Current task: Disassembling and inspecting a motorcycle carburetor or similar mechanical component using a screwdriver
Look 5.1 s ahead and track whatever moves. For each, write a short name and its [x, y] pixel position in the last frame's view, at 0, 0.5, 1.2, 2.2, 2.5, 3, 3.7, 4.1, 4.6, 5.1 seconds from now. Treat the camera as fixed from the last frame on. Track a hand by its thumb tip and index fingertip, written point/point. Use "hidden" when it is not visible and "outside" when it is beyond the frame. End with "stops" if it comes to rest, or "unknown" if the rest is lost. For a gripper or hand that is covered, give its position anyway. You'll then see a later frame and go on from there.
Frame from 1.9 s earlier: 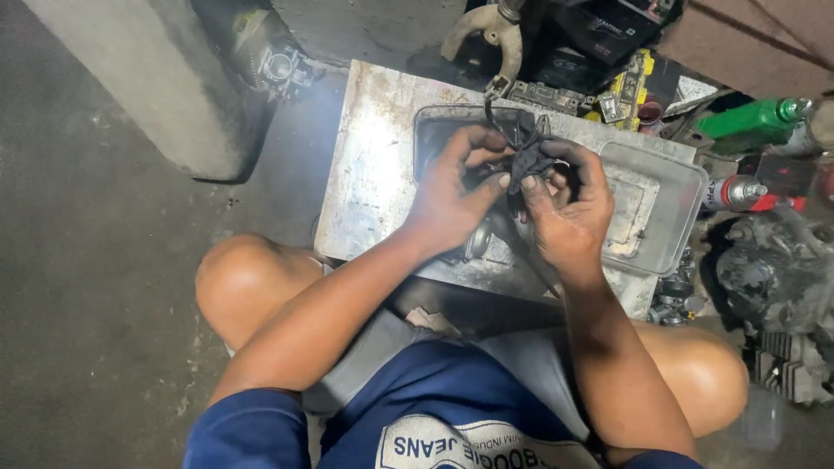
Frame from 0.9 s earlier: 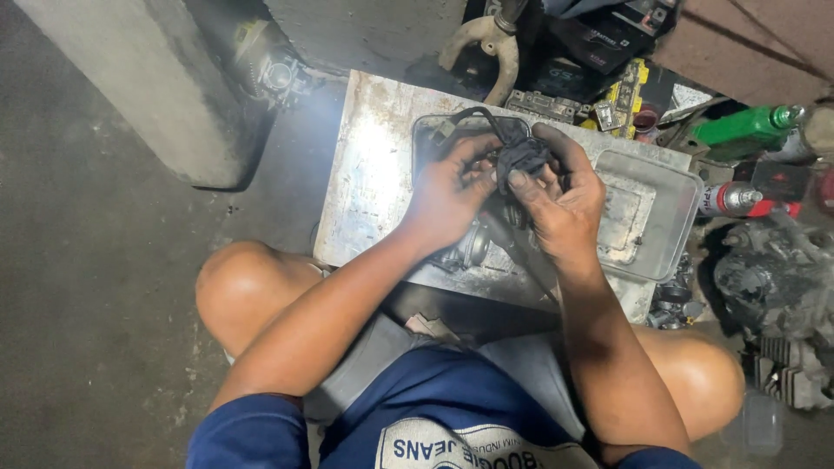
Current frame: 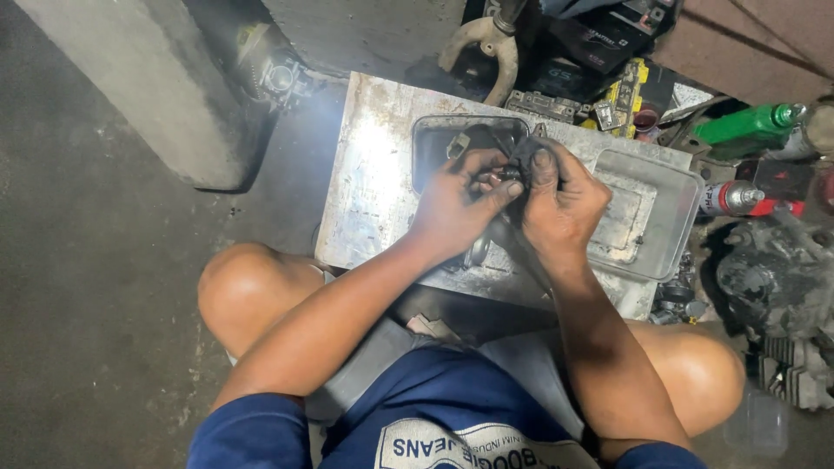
black choke valve with wire and connector: [513, 171] [521, 173] [505, 204] [513, 173] [510, 162] [507, 166] [493, 187] [498, 195] [505, 211] [501, 184]
dark cleaning rag: [533, 159] [548, 163] [554, 157] [535, 169] [541, 164] [535, 184] [535, 167] [538, 171] [546, 161] [583, 144]
left hand: [519, 190]/[504, 167] [513, 184]/[504, 163] [512, 215]/[512, 189] [501, 188]/[497, 167] [493, 177]/[494, 153] [498, 181]/[497, 153] [509, 206]/[505, 154] [513, 217]/[504, 154] [512, 240]/[515, 187] [500, 188]/[507, 154]
right hand: [537, 150]/[528, 144] [565, 142]/[550, 144] [577, 127]/[562, 137] [544, 152]/[539, 159] [543, 155]/[531, 154] [502, 175]/[524, 160] [552, 158]/[547, 151] [518, 166]/[545, 142] [547, 154]/[576, 132] [615, 135]/[621, 131]

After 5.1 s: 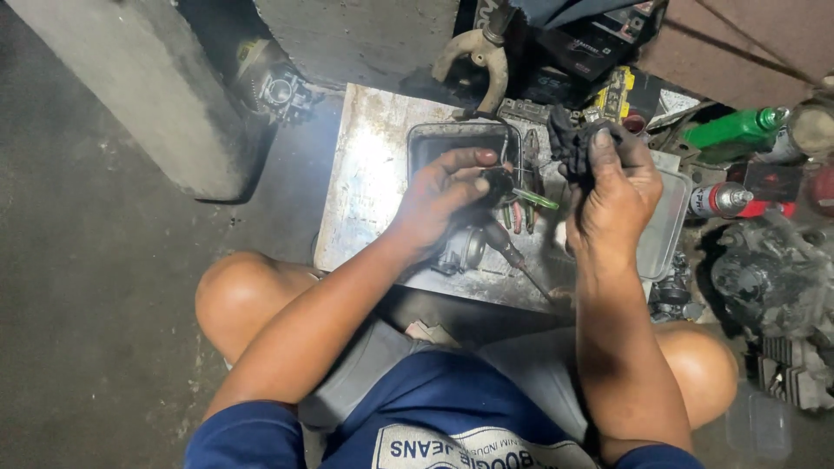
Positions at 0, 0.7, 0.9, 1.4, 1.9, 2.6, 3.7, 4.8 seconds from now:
dark cleaning rag: [573, 146] [520, 176] [521, 178] [522, 185] [535, 174] [517, 184] stops
left hand: [491, 189]/[498, 157] [515, 205]/[508, 149] [509, 215]/[505, 149] [508, 215]/[504, 156] [507, 217]/[501, 158] [511, 207]/[496, 142] [510, 222]/[510, 163] [509, 211]/[490, 149]
right hand: [605, 136]/[610, 133] [522, 177]/[524, 155] [522, 179]/[525, 164] [513, 179]/[519, 184] [534, 167]/[530, 184] [514, 177]/[521, 158] [530, 168]/[522, 180] [504, 184]/[516, 159]

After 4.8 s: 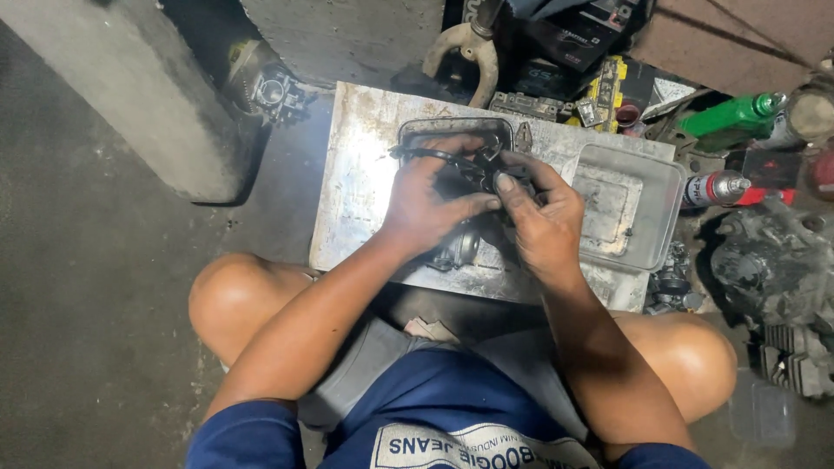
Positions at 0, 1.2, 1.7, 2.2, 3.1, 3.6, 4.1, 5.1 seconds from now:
black choke valve with wire and connector: [472, 176] [478, 167] [465, 159] [455, 156] [452, 178] [483, 182] [508, 174] [502, 178]
dark cleaning rag: [513, 179] [504, 178] [521, 172] [509, 214] hidden hidden hidden hidden
left hand: [500, 205]/[478, 144] [486, 164]/[480, 160] [453, 130]/[460, 152] [446, 121]/[449, 142] [461, 136]/[458, 157] [502, 197]/[477, 179] [486, 191]/[492, 166] [486, 181]/[485, 168]
right hand: [495, 178]/[505, 153] [490, 188]/[498, 155] [515, 181]/[537, 140] [510, 231]/[515, 211] [515, 227]/[518, 193] [490, 196]/[493, 173] [518, 184]/[533, 155] [498, 191]/[521, 162]

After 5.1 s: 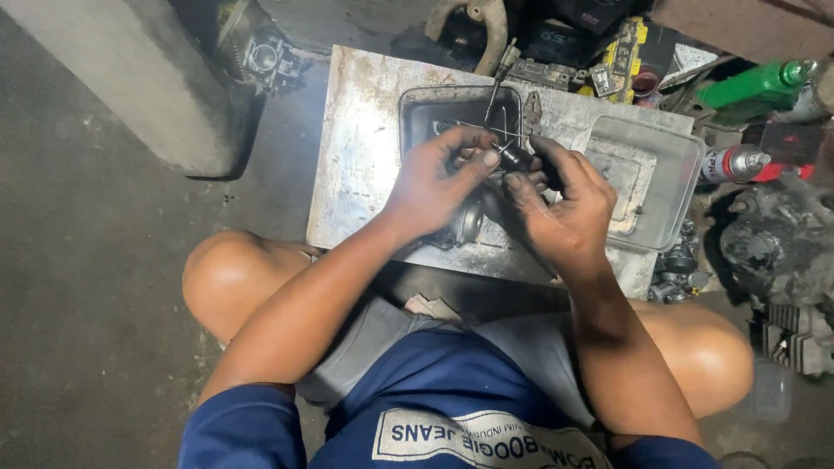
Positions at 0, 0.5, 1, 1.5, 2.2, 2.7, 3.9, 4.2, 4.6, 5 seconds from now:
black choke valve with wire and connector: [512, 156] [510, 154] [413, 173] [381, 203] hidden hidden hidden hidden hidden hidden
metal carburetor body: [456, 225] [456, 225] [456, 225] [431, 205] [436, 204] [441, 202] [459, 208] [457, 217] [459, 219] [467, 218]
left hand: [494, 159]/[494, 145] [486, 172]/[489, 142] [446, 189]/[418, 147] [383, 216]/[374, 185] [449, 214]/[417, 156] [454, 220]/[431, 168] [450, 224]/[449, 170] [458, 205]/[450, 178] [455, 218]/[448, 185] [457, 227]/[457, 192]
right hand: [507, 172]/[534, 139] [516, 175]/[537, 140] [468, 193]/[468, 168] [464, 194]/[459, 176] [460, 193]/[455, 178] [455, 195]/[462, 171] [460, 233]/[483, 179] [440, 247]/[465, 187] [442, 250]/[468, 191] [449, 241]/[471, 189]

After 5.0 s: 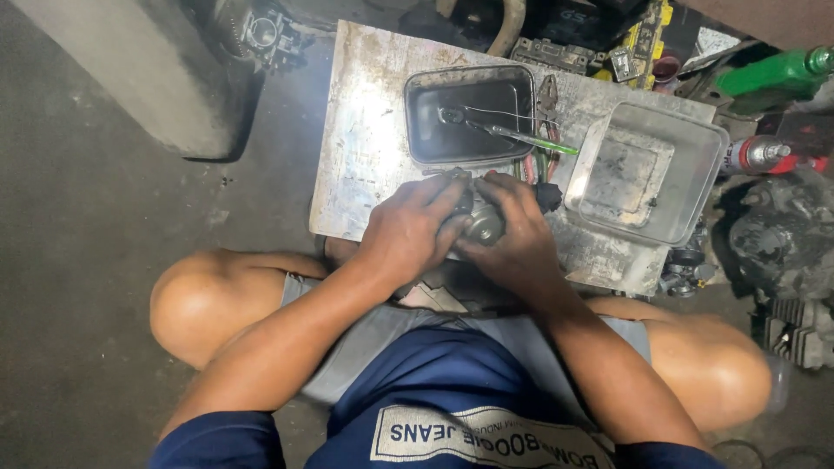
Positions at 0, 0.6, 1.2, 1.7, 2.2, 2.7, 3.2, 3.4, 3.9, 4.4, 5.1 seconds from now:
left hand: [463, 221]/[464, 184] [467, 212]/[466, 177] [463, 211]/[466, 178] [451, 206]/[466, 177] [451, 199]/[471, 170] [455, 193]/[470, 166] [449, 188]/[470, 168] [450, 188]/[473, 167] [443, 196]/[469, 169] [469, 204]/[449, 157] [455, 181]/[455, 163]
right hand: [454, 235]/[478, 182] [455, 229]/[479, 179] [447, 237]/[480, 184] [445, 236]/[480, 184] [446, 232]/[478, 185] [440, 232]/[477, 182] [442, 230]/[481, 181] [442, 231]/[480, 185] [444, 232]/[479, 184] [459, 223]/[487, 169] [464, 201]/[490, 167]

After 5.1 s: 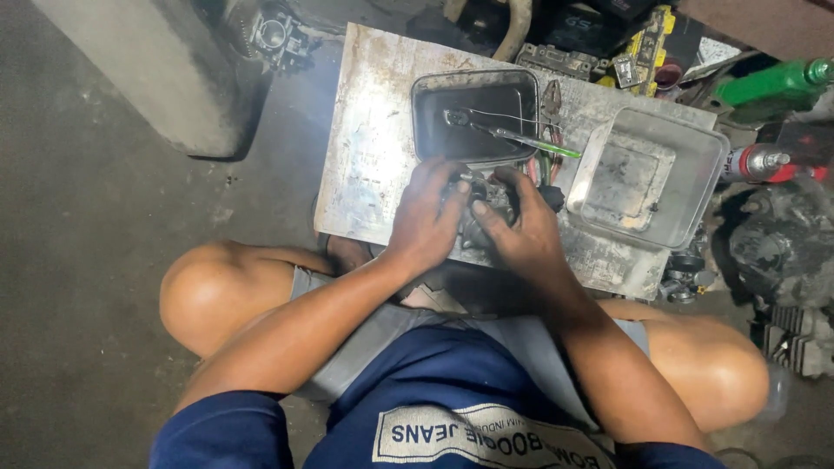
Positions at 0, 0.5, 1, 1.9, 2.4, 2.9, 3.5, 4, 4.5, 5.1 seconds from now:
metal carburetor body: [480, 208] [477, 205] [469, 214] [471, 219] [471, 220] [475, 224] [478, 226] [478, 223] [492, 228] [491, 227]
left hand: [464, 183]/[463, 165] [460, 197]/[465, 172] [456, 227]/[465, 184] [465, 226]/[469, 192] [463, 229]/[471, 189] [475, 245]/[475, 189] [489, 239]/[476, 195] [493, 235]/[479, 188] [506, 235]/[489, 192] [505, 234]/[487, 192]
right hand: [472, 203]/[498, 171] [469, 214]/[489, 176] [455, 237]/[480, 189] [451, 242]/[471, 195] [450, 244]/[473, 195] [485, 232]/[477, 198] [483, 233]/[478, 202] [494, 232]/[489, 195] [678, 219]/[690, 178] [656, 218]/[656, 214]

